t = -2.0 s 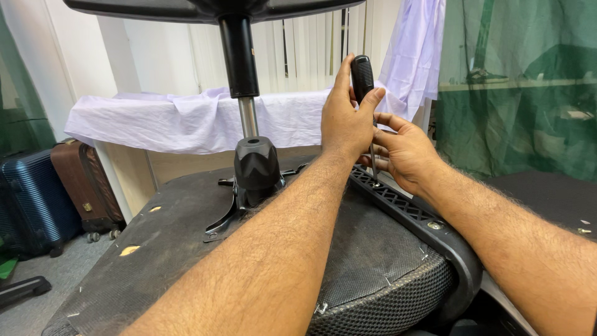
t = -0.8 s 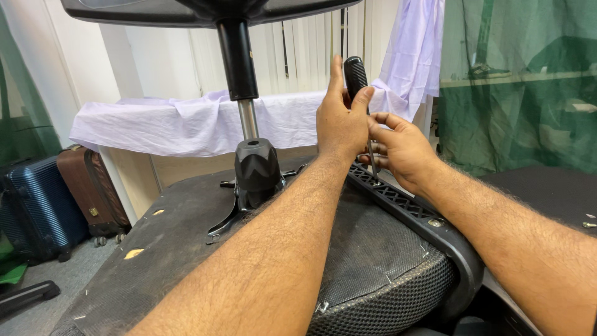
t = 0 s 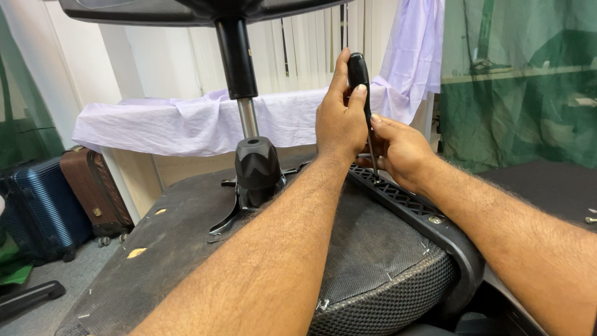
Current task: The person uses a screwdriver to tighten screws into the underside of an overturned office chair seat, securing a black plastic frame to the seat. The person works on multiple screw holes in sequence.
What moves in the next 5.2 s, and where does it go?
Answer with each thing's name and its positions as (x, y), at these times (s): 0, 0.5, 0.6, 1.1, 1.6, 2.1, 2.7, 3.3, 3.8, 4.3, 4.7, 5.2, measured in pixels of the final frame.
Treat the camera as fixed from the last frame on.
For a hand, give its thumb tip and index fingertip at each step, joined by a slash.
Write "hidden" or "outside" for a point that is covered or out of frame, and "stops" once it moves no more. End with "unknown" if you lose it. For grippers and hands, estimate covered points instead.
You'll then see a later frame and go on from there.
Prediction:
left hand: (361, 86)/(343, 48) (361, 89)/(331, 53) (360, 86)/(338, 49) (366, 84)/(335, 47) (365, 85)/(335, 54) (372, 79)/(345, 52) (368, 77)/(345, 51) (355, 87)/(347, 53) (358, 81)/(339, 57) (363, 81)/(336, 50) (374, 81)/(345, 52) (382, 80)/(354, 52)
right hand: (377, 116)/(355, 123) (365, 123)/(357, 124) (377, 109)/(359, 124) (371, 119)/(359, 122) (370, 118)/(357, 125) (372, 114)/(351, 122) (376, 115)/(355, 123) (378, 115)/(356, 124) (375, 114)/(351, 128) (375, 110)/(352, 119) (374, 115)/(352, 122) (380, 114)/(355, 119)

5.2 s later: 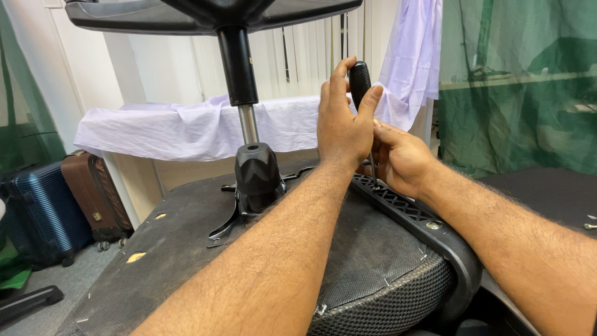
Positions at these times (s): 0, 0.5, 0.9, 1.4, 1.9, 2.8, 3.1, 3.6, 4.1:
left hand: (380, 87)/(352, 61) (361, 94)/(349, 62) (377, 92)/(346, 56) (382, 91)/(348, 59) (378, 88)/(352, 59) (370, 92)/(353, 55) (389, 91)/(357, 55) (382, 87)/(362, 57) (378, 87)/(360, 57)
right hand: (378, 121)/(354, 125) (380, 122)/(356, 130) (370, 128)/(363, 125) (373, 122)/(361, 127) (380, 118)/(357, 127) (367, 127)/(368, 124) (380, 119)/(359, 125) (380, 118)/(360, 124) (363, 131)/(362, 125)

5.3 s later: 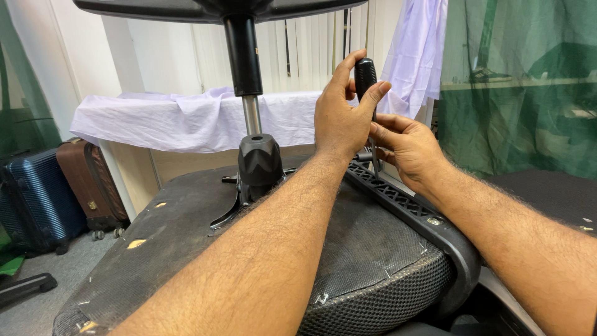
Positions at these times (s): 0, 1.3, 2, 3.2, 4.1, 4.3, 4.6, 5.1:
left hand: (389, 86)/(365, 54) (388, 87)/(365, 51) (384, 90)/(364, 52) (373, 89)/(361, 55) (373, 84)/(349, 55) (380, 83)/(355, 55) (368, 84)/(354, 58) (375, 89)/(355, 55)
right hand: (373, 123)/(366, 123) (378, 117)/(366, 124) (379, 123)/(370, 121) (377, 116)/(365, 112) (368, 126)/(353, 120) (365, 129)/(363, 122) (373, 121)/(357, 115) (377, 115)/(361, 115)

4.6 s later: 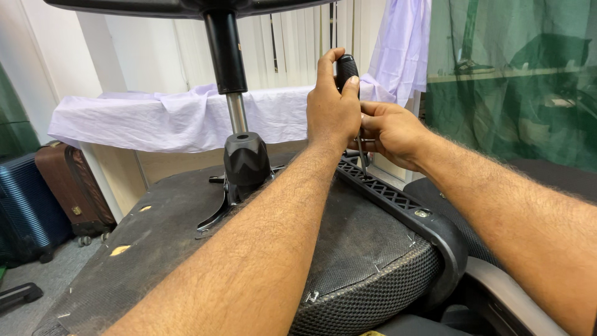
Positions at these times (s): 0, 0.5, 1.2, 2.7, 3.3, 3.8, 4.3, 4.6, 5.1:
left hand: (354, 78)/(340, 52) (362, 84)/(340, 49) (371, 89)/(345, 49) (369, 94)/(343, 47) (368, 85)/(346, 47) (376, 79)/(353, 55) (364, 76)/(344, 50) (365, 86)/(344, 47) (366, 89)/(351, 53)
right hand: (360, 115)/(345, 110) (364, 109)/(348, 110) (363, 109)/(350, 115) (370, 114)/(349, 114) (363, 120)/(360, 116) (368, 117)/(355, 119) (361, 107)/(341, 116) (358, 119)/(358, 117) (369, 115)/(353, 121)

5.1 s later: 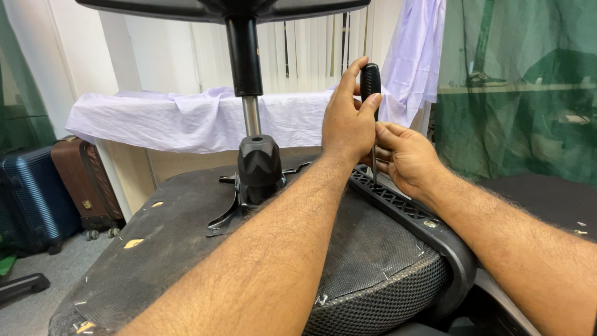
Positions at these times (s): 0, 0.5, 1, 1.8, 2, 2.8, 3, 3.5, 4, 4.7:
left hand: (379, 98)/(366, 62) (378, 88)/(362, 59) (387, 89)/(368, 62) (372, 91)/(368, 60) (385, 82)/(366, 55) (374, 94)/(361, 62) (373, 101)/(363, 65) (369, 92)/(357, 55) (380, 91)/(361, 59) (367, 92)/(359, 58)
right hand: (381, 123)/(364, 128) (385, 122)/(360, 126) (380, 122)/(370, 127) (387, 120)/(367, 130) (382, 121)/(363, 130) (374, 128)/(365, 129) (372, 133)/(376, 131) (377, 126)/(363, 132) (381, 123)/(360, 127) (387, 122)/(367, 124)

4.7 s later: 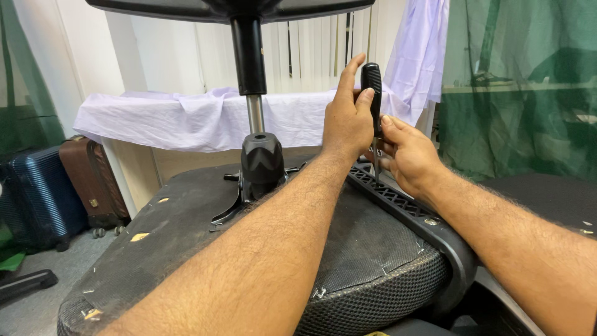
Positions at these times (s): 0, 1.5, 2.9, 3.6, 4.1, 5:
left hand: (369, 90)/(361, 57) (381, 94)/(372, 70) (406, 80)/(371, 58) (422, 72)/(384, 60) (397, 62)/(388, 67) (398, 74)/(380, 68)

